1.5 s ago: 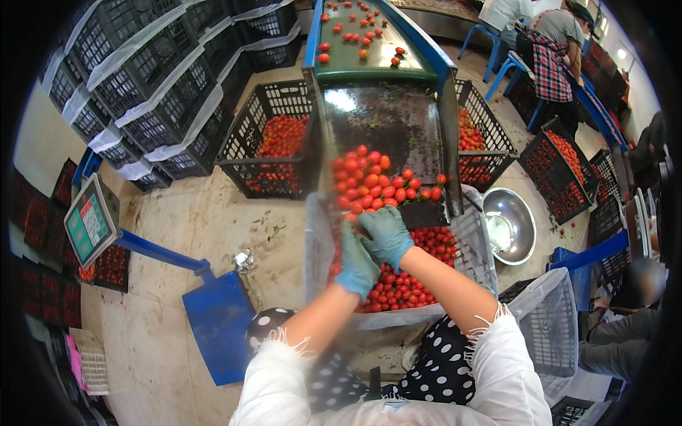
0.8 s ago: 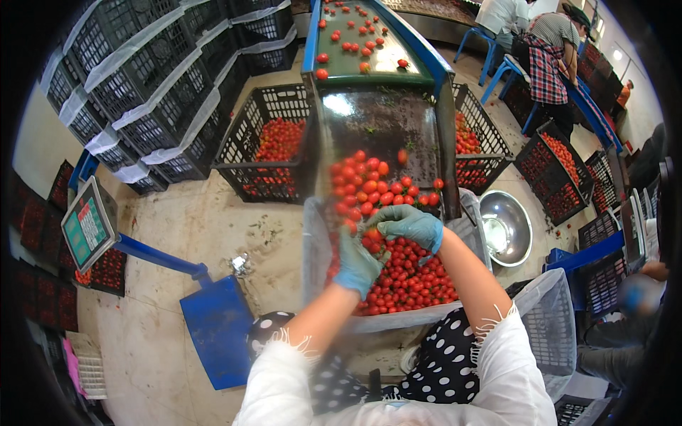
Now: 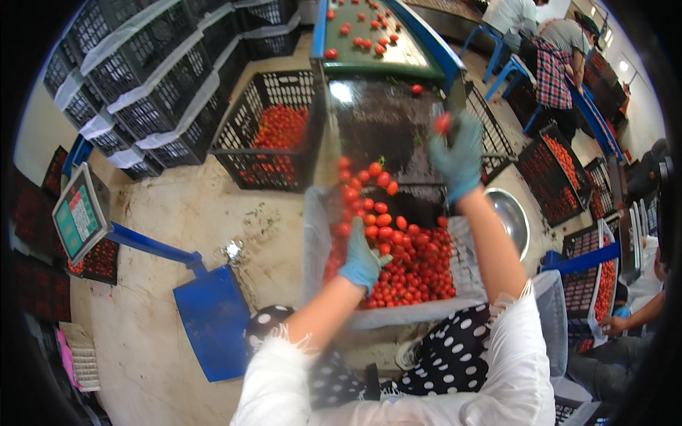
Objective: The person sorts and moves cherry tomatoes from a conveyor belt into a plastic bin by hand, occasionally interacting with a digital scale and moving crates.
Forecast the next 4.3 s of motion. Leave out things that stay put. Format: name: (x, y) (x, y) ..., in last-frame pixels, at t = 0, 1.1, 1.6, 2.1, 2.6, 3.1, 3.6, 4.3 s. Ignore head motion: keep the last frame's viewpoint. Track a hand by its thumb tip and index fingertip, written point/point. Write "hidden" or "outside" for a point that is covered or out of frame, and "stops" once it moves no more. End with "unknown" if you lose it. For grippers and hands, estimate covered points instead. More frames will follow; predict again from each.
left hand: (355, 215)/(368, 217) (267, 240)/(276, 222) (264, 237)/(276, 220) (289, 230)/(298, 218) (327, 231)/(335, 226) (334, 222)/(341, 195) (321, 221)/(343, 208) (271, 234)/(289, 219)
right hand: (431, 133)/(443, 120) (427, 262)/(433, 252) (421, 247)/(435, 243) (396, 235)/(392, 234) (343, 290)/(335, 265) (408, 312)/(386, 297) (436, 277)/(437, 264) (390, 272)/(400, 269)

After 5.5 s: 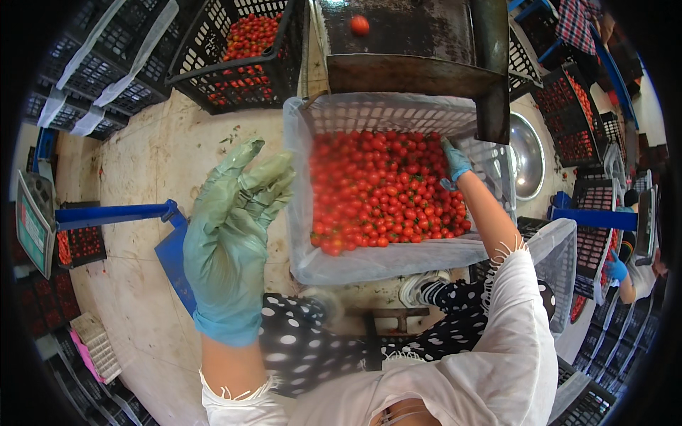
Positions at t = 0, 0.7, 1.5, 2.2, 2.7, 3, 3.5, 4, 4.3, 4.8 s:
left hand: (215, 185)/(246, 149) (215, 193)/(243, 152) (256, 175)/(283, 142) (251, 162)/(282, 130) (247, 169)/(282, 129) (297, 154)/(330, 118) (360, 141)/(373, 121) (382, 127)/(397, 113) (381, 126)/(394, 113) (363, 128)/(381, 111)
right hand: (437, 139)/(439, 140) (421, 139)/(427, 135) (364, 153)/(362, 141) (382, 250)/(378, 232) (463, 212)/(459, 196) (491, 211)/(502, 180) (451, 257)/(448, 225) (421, 251)/(415, 217) (411, 245)/(405, 210) (396, 249)/(386, 210)

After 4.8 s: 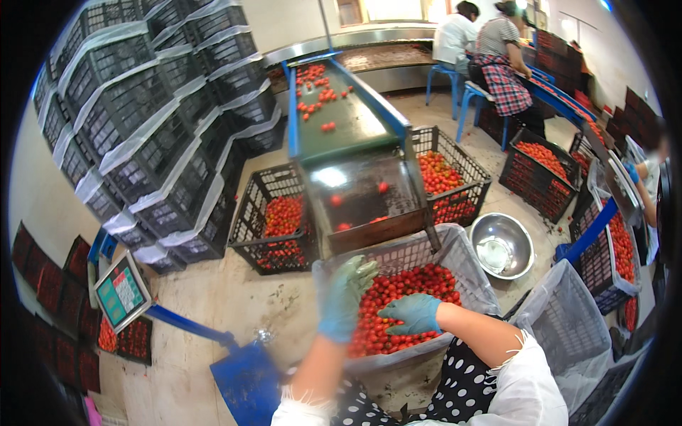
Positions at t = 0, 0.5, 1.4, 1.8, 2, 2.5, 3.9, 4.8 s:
left hand: (346, 266)/(356, 257) (343, 267)/(354, 259) (337, 267)/(349, 258) (339, 268)/(350, 257) (340, 269)/(352, 258) (335, 268)/(348, 258) (402, 279)/(403, 273) (349, 254)/(331, 231)
right hand: (388, 332)/(380, 314) (386, 338)/(376, 321) (379, 342)/(375, 332) (378, 346)/(372, 334) (379, 346)/(375, 336) (396, 396)/(397, 391) (391, 409)/(393, 405) (426, 232)/(421, 219)

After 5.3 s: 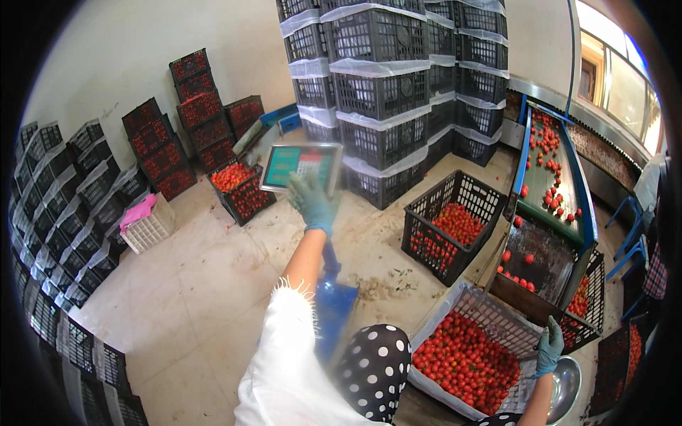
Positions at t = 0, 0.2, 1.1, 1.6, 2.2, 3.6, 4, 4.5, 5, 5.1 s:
left hand: (340, 193)/(311, 167) (335, 189)/(319, 163) (347, 197)/(327, 162) (384, 220)/(368, 182) (337, 187)/(324, 159) (341, 180)/(352, 164) (340, 184)/(352, 166) (409, 281)/(425, 249) (503, 325)/(508, 295) (500, 326)/(506, 297)

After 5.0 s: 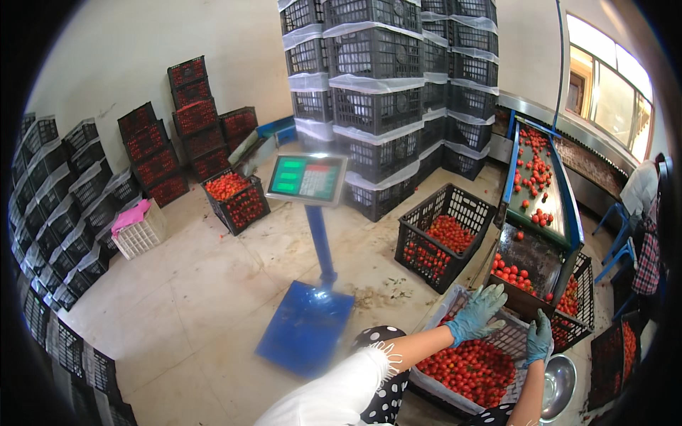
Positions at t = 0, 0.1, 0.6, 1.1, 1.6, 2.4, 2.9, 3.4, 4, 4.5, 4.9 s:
dark metal chute flap: (519, 301) (519, 301) (519, 301) (519, 301) (519, 301) (519, 301) (519, 301) (519, 301) (519, 301) (511, 313) (512, 320)
left hand: (499, 322)/(502, 295) (496, 324)/(501, 297) (496, 325)/(502, 301) (497, 327)/(505, 303) (500, 322)/(506, 296) (366, 217)/(342, 190) (343, 204)/(310, 175) (342, 187)/(314, 169) (498, 305)/(496, 263) (500, 335)/(517, 307) (489, 317)/(504, 310)
right hand: (534, 325)/(541, 311) (534, 325)/(544, 309) (523, 324)/(542, 303) (521, 328)/(541, 306) (526, 330)/(543, 306) (529, 328)/(544, 306) (529, 329)/(544, 307) (529, 329)/(543, 307) (531, 321)/(546, 297) (527, 321)/(527, 320) (517, 331)/(518, 332)

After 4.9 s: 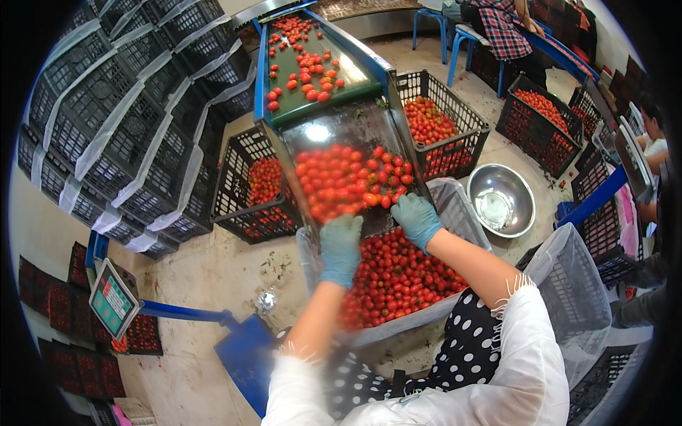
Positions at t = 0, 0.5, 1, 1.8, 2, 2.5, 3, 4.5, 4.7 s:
dark metal chute flap: (375, 220) (374, 225) (369, 225) (361, 227) (368, 226) stops
left hand: (352, 233)/(360, 214) (368, 248)/(362, 211) (377, 250)/(371, 214) (376, 248)/(371, 212) (372, 250)/(370, 213) (384, 245)/(357, 202) (386, 250)/(360, 207) (384, 251)/(379, 238) (380, 242)/(373, 226)
right hand: (398, 213)/(400, 213) (387, 228)/(393, 213) (369, 196)/(373, 190) (397, 150)/(398, 134) (394, 215)/(394, 183) (386, 223)/(375, 191) (386, 218)/(377, 185) (383, 245)/(371, 224) (379, 233)/(368, 211)

